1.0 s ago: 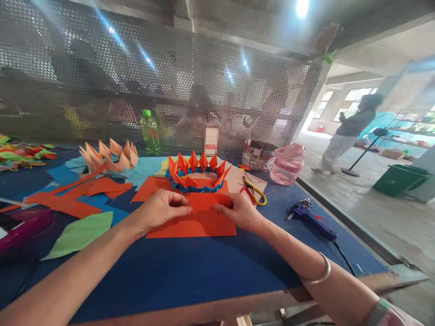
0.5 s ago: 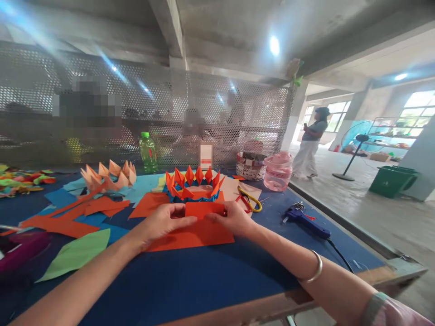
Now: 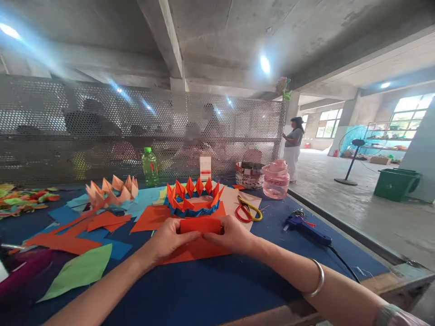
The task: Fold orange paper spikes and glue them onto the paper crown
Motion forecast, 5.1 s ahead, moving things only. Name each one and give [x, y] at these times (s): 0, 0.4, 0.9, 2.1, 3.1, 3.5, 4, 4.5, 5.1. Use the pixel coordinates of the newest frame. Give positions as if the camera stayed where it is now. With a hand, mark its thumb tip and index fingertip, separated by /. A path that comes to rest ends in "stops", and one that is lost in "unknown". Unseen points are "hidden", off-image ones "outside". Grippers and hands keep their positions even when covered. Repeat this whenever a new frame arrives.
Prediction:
small orange paper piece: [200, 225] [199, 224] [194, 218] [200, 226] [204, 220] [203, 229] [201, 228] [199, 229] [201, 234]
left hand: [203, 234]/[206, 229] [204, 234]/[206, 230] [198, 229]/[199, 226] [205, 236]/[208, 234] [189, 215]/[185, 220] [197, 220]/[202, 227] [195, 218]/[200, 232] [194, 221]/[203, 229] [199, 233]/[203, 235]
right hand: [206, 236]/[210, 239] [208, 235]/[214, 237] [214, 225]/[215, 230] [204, 239]/[206, 239] [213, 225]/[214, 230] [212, 233]/[212, 237] [212, 230]/[209, 233] [217, 222]/[211, 227] [215, 224]/[207, 227]

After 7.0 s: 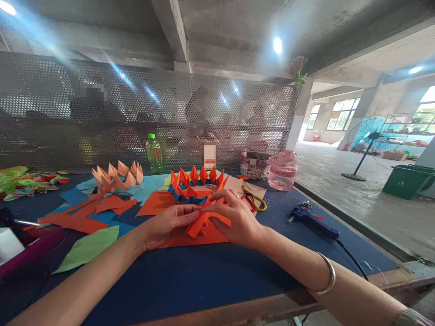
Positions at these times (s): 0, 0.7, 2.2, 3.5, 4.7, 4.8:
small orange paper piece: [205, 219] [202, 223] [205, 230] [211, 229] stops
left hand: [202, 211]/[208, 215] [202, 235]/[208, 215] [190, 241]/[202, 253] [187, 239]/[204, 252] [189, 241]/[203, 254] [189, 241]/[202, 255]
right hand: [214, 216]/[203, 213] [216, 226]/[210, 231] [207, 234]/[216, 235] [213, 237]/[213, 227] [218, 237]/[214, 225] [207, 242]/[212, 224]

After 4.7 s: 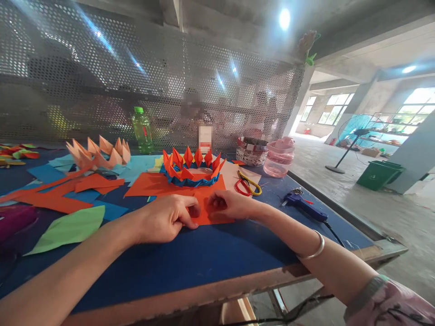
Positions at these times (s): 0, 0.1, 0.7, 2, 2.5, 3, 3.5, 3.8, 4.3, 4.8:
left hand: [182, 222]/[197, 235] [183, 223]/[196, 236] [185, 222]/[197, 235] [189, 211]/[202, 218] [190, 214]/[190, 222] [197, 222]/[199, 227] [199, 220]/[197, 223] [200, 221]/[197, 224] [199, 219]/[197, 223] [201, 220]/[197, 219]
right hand: [212, 219]/[208, 207] [201, 224]/[207, 207] [213, 218]/[210, 203] [207, 214]/[210, 214] [208, 215]/[211, 214] [204, 225]/[208, 220] [202, 228]/[207, 222] [201, 230]/[208, 223] [198, 226]/[208, 222] [196, 232]/[207, 222]

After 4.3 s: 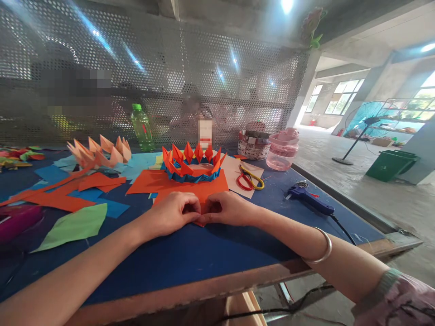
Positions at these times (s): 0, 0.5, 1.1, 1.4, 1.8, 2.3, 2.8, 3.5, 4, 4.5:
left hand: [199, 215]/[198, 219] [201, 216]/[197, 215] [199, 216]/[185, 213] [193, 213]/[179, 210] [199, 220]/[187, 217] [189, 217]/[177, 215] [196, 218]/[183, 216] [190, 195]/[190, 192] [193, 201]/[195, 192] [195, 195]/[197, 186]
right hand: [198, 222]/[209, 217] [196, 228]/[208, 217] [196, 228]/[209, 217] [196, 229]/[209, 216] [196, 229]/[210, 217] [196, 229]/[211, 216] [196, 230]/[210, 217] [197, 228]/[209, 216] [209, 188]/[212, 183] [215, 198]/[203, 195]

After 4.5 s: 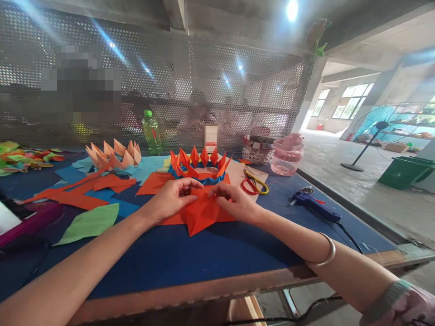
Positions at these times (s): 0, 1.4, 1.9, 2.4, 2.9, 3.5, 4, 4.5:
small orange paper piece: [201, 211] [209, 212] [213, 213] [213, 212] [213, 212] [212, 212] [213, 209] [208, 212]
left hand: [201, 197]/[203, 189] [209, 220]/[204, 217] [210, 222]/[209, 226] [214, 219]/[205, 222] [211, 217]/[204, 221] [211, 217]/[203, 219] [210, 218]/[203, 217] [201, 219]/[198, 216]
right hand: [220, 200]/[209, 197] [209, 221]/[213, 219] [222, 215]/[218, 216] [217, 222]/[221, 217] [218, 224]/[221, 218] [218, 223]/[221, 218] [210, 225]/[219, 217] [211, 227]/[220, 217]

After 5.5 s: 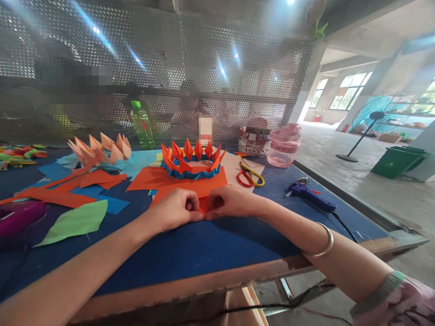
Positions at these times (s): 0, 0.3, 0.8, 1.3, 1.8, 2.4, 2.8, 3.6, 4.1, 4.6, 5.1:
small orange paper piece: [205, 205] [201, 207] [204, 204] [204, 207] [204, 207] [207, 202] [206, 199] [207, 197] stops
left hand: [203, 216]/[195, 213] [193, 218]/[188, 215] [205, 215]/[192, 213] [193, 213]/[187, 209] [192, 212]/[189, 209] [193, 206]/[206, 212] [191, 210]/[206, 219] [194, 207]/[211, 207] [192, 210]/[207, 217] stops
right hand: [204, 222]/[214, 212] [205, 222]/[213, 211] [204, 221]/[215, 211] [226, 203]/[213, 200] [217, 210]/[213, 208] [217, 210]/[214, 206] [207, 203]/[217, 202] [208, 204]/[218, 201] [208, 205]/[220, 200] [214, 205]/[220, 197] [216, 204]/[219, 195]

